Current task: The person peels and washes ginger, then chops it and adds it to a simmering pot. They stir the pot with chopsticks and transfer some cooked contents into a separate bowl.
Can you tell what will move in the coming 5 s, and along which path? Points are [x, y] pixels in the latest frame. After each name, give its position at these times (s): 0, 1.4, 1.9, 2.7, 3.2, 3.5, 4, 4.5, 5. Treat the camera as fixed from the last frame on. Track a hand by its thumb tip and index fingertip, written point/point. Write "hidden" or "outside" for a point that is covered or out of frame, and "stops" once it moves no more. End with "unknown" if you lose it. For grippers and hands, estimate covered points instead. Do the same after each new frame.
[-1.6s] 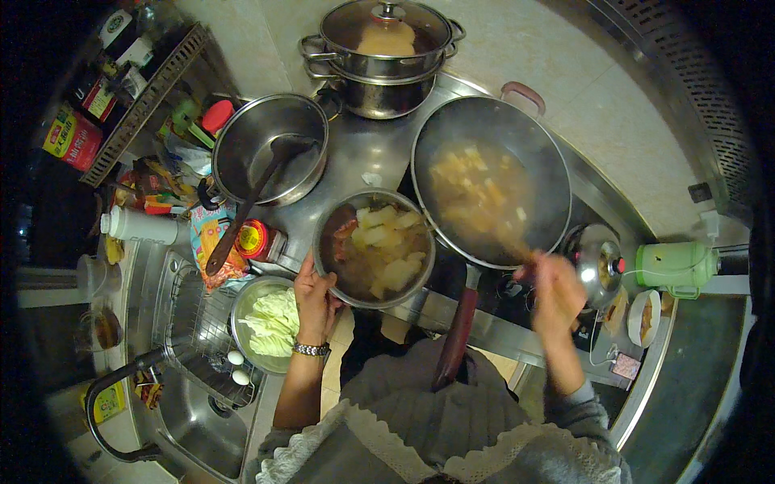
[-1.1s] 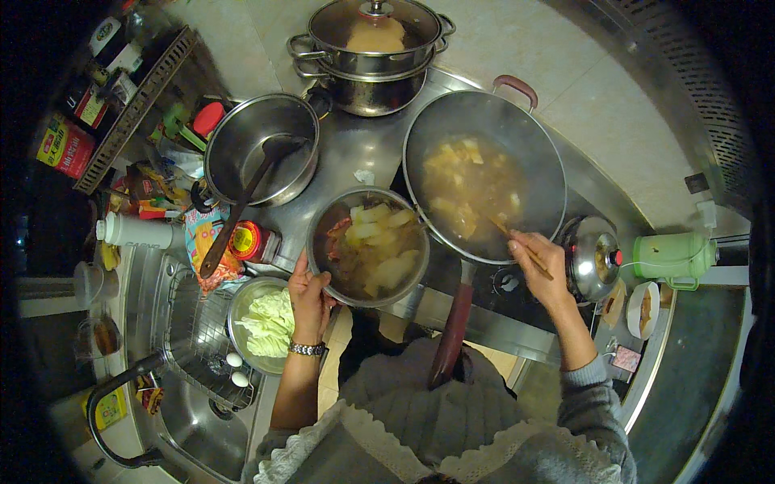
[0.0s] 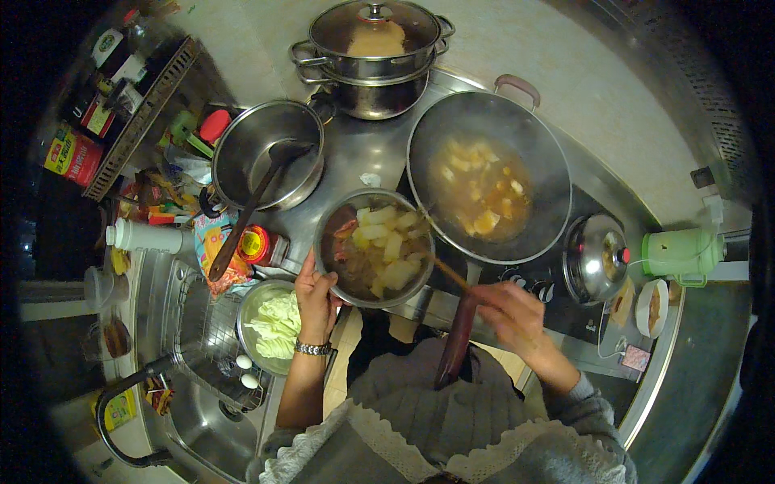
pair of wooden chopsticks: [475, 294] [489, 252] [456, 306] [479, 248] [409, 324] [549, 241] [539, 185] [499, 198] [473, 220]
right hand: [481, 308]/[480, 293] [509, 261]/[500, 253] [480, 332]/[481, 312] [494, 259]/[492, 251] [420, 335]/[418, 327] [572, 239]/[563, 238] [544, 167]/[539, 167] [517, 182]/[514, 185] [495, 198]/[490, 203]

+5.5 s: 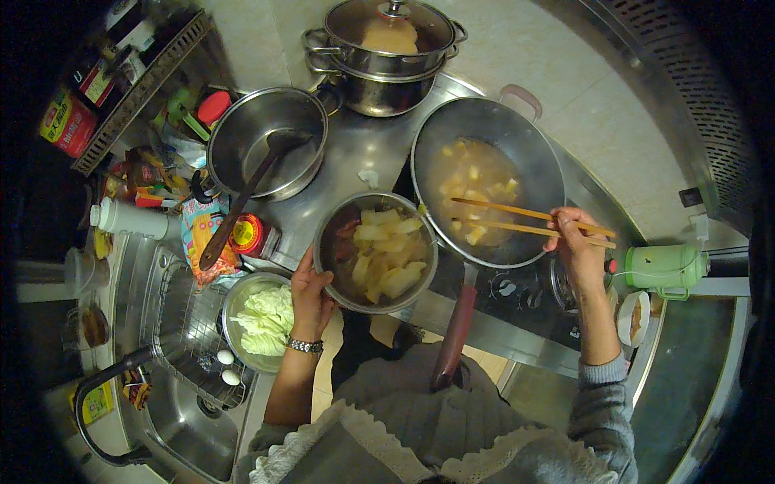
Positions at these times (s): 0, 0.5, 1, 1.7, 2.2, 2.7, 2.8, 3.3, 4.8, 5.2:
steel bowl of cooked cabbage and noodles: [375, 252] [372, 253] [371, 255] [375, 254] [376, 253] [377, 251] [378, 253] [378, 252] [357, 258] [343, 262]
pair of wooden chopsticks: [533, 223] [527, 227] [558, 174] [496, 189] [491, 195] [446, 273] [459, 297] [481, 276] [474, 284] [491, 249]
left hand: [331, 275]/[320, 238] [329, 277]/[318, 240] [326, 277]/[318, 241] [330, 277]/[322, 241] [333, 275]/[323, 240] [334, 274]/[324, 239] [335, 273]/[323, 241] [339, 275]/[331, 245] [314, 283]/[303, 253] [300, 291]/[288, 255]
right hand: [559, 216]/[551, 215] [550, 226]/[543, 225] [571, 162]/[568, 164] [506, 174]/[504, 176] [513, 181]/[511, 185] [460, 276]/[459, 274] [470, 301]/[468, 296] [495, 297]/[494, 287] [478, 307]/[480, 292] [493, 269]/[498, 263]

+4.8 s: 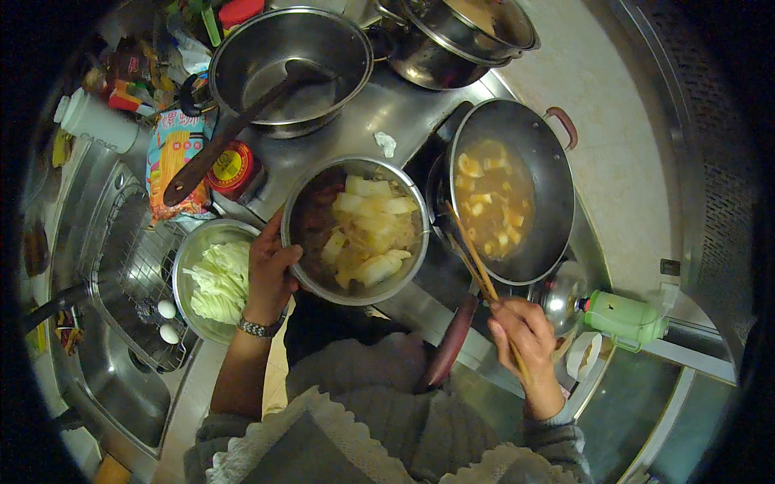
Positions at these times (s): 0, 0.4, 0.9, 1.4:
steel bowl of cooked cabbage and noodles: [355, 230] [340, 232] [357, 247] [379, 249]
pair of wooden chopsticks: [490, 296] [517, 265] [498, 308] [422, 311]
left hand: [299, 249]/[290, 207] [282, 256]/[273, 207] [291, 267]/[290, 214] [315, 270]/[312, 217]
right hand: [486, 321]/[497, 308] [512, 285]/[522, 282] [514, 337]/[514, 319] [440, 338]/[437, 325]

